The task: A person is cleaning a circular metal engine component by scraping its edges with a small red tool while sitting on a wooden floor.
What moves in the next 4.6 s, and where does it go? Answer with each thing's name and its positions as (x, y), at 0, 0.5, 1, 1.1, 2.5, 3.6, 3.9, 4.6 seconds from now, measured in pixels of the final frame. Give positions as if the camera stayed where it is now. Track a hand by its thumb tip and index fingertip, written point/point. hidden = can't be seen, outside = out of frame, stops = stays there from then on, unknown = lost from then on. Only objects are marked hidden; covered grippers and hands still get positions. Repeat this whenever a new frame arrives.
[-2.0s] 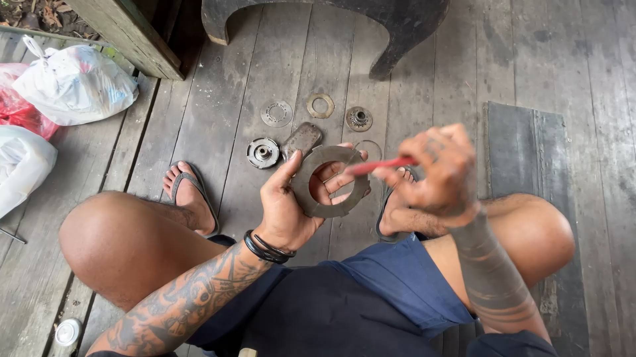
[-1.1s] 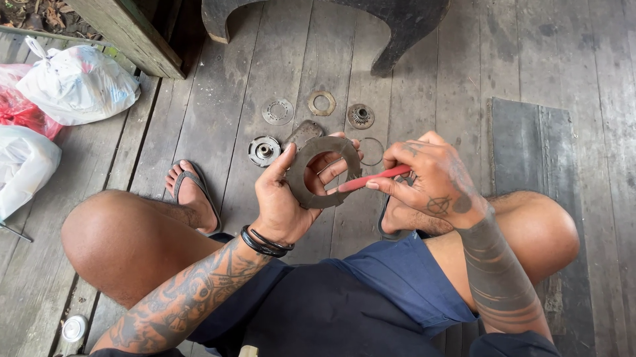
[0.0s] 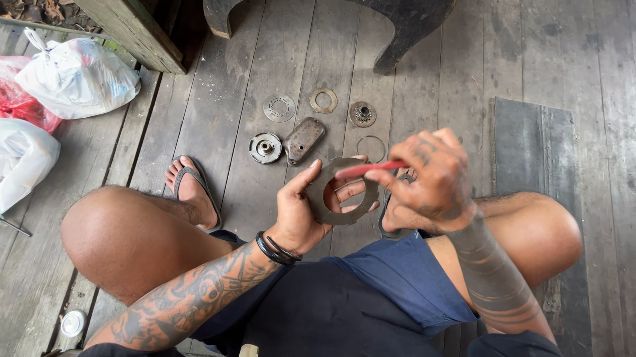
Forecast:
dark metal clutch plate ring: (344, 191) (345, 194) (343, 191) (344, 192) (317, 173) (323, 105) (335, 104) (319, 104)
small red brush: (374, 168) (378, 159) (357, 183) (375, 163) (386, 141) (360, 75) (338, 92) (329, 101)
left hand: (314, 161)/(357, 155) (318, 167)/(350, 161) (322, 161)/(356, 153) (319, 160)/(358, 151) (281, 151)/(326, 125) (288, 102)/(318, 68) (302, 95)/(332, 81) (286, 98)/(311, 91)
right hand: (368, 171)/(393, 161) (373, 163)/(396, 155) (357, 183)/(376, 174) (367, 170)/(390, 161) (390, 142)/(406, 142) (355, 78)/(358, 69) (341, 97)/(342, 86) (332, 105)/(333, 97)

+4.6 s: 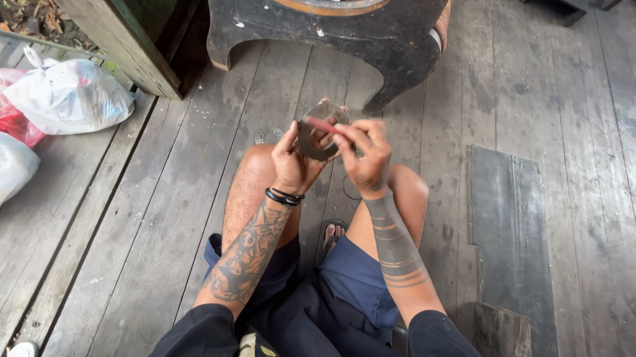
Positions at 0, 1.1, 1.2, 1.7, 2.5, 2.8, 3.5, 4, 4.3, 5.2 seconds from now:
small red brush: (333, 130) (353, 125) (349, 128) (334, 135) (353, 123) (352, 120) (339, 133) (345, 128) (338, 134) (350, 125)
right hand: (334, 134)/(337, 127) (354, 130)/(357, 125) (349, 133)/(353, 128) (337, 140)/(339, 134) (353, 128)/(357, 123) (352, 126)/(357, 122) (342, 137)/(344, 133) (345, 133)/(348, 126) (337, 138)/(341, 131) (345, 128)/(349, 123)

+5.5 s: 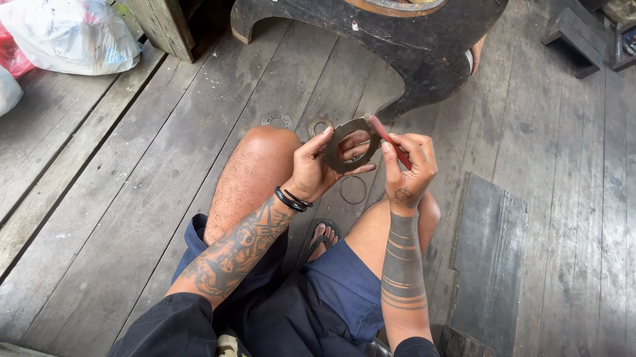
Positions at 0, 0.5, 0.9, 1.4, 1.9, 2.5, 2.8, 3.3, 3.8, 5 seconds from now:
small red brush: (389, 140) (371, 145) (388, 139) (373, 145) (385, 140) (367, 144) (361, 146) (384, 136) (364, 145) (385, 138)
right hand: (384, 142)/(388, 137) (368, 147)/(372, 143) (383, 139)/(386, 136) (369, 146)/(373, 142) (381, 142)/(384, 137) (365, 146)/(368, 141) (357, 149)/(364, 144) (378, 137)/(383, 132) (360, 147)/(364, 143) (378, 138)/(384, 135)

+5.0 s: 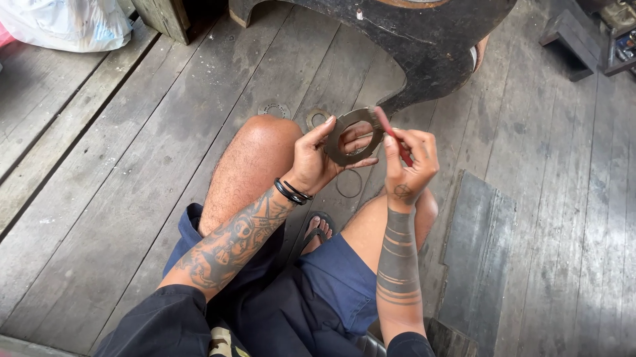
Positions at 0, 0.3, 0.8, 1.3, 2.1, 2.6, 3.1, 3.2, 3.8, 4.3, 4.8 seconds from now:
small red brush: (393, 136) (388, 135) (375, 140) (382, 134) (394, 140) (364, 146) (391, 141) (378, 143) (391, 140) (357, 146) (385, 139)
left hand: (328, 117)/(362, 121) (329, 118)/(362, 119) (325, 116)/(359, 119) (325, 116)/(361, 119) (329, 120)/(360, 123) (326, 119)/(359, 124) (326, 118)/(358, 118) (325, 118)/(356, 118) (320, 115)/(353, 116) (318, 119)/(351, 123) (319, 116)/(349, 118)
right hand: (386, 136)/(391, 132) (383, 137)/(387, 133) (371, 141)/(375, 137) (378, 136)/(381, 133) (391, 142)/(395, 139) (365, 150)/(369, 146) (388, 143)/(391, 139) (377, 146)/(380, 143) (385, 142)/(390, 139) (356, 149)/(361, 146) (380, 140)/(384, 137)

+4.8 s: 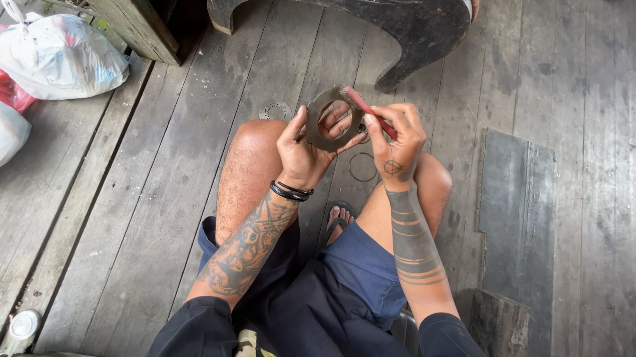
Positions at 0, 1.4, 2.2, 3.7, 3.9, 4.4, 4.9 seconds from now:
small red brush: (371, 112) (363, 115) (370, 113) (354, 118) (355, 114) (365, 109) (330, 125)
right hand: (366, 115)/(369, 111) (360, 119)/(362, 114) (366, 115)/(368, 111) (349, 121)/(353, 117) (350, 116)/(354, 113) (360, 112)/(364, 109) (331, 129)/(334, 124)

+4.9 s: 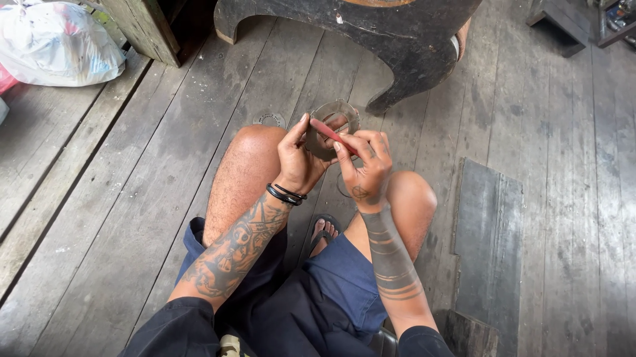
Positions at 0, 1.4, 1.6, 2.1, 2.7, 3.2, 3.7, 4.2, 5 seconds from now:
small red brush: (335, 137) (355, 135) (365, 132) (357, 135) (366, 129) (347, 138) (345, 135) (370, 127) (361, 133)
right hand: (335, 141)/(339, 136) (353, 139)/(357, 136) (358, 133)/(363, 130) (354, 139)/(356, 135) (362, 132)/(365, 128) (344, 140)/(347, 136) (344, 138)/(347, 135) (365, 130)/(370, 126) (357, 134)/(359, 132)

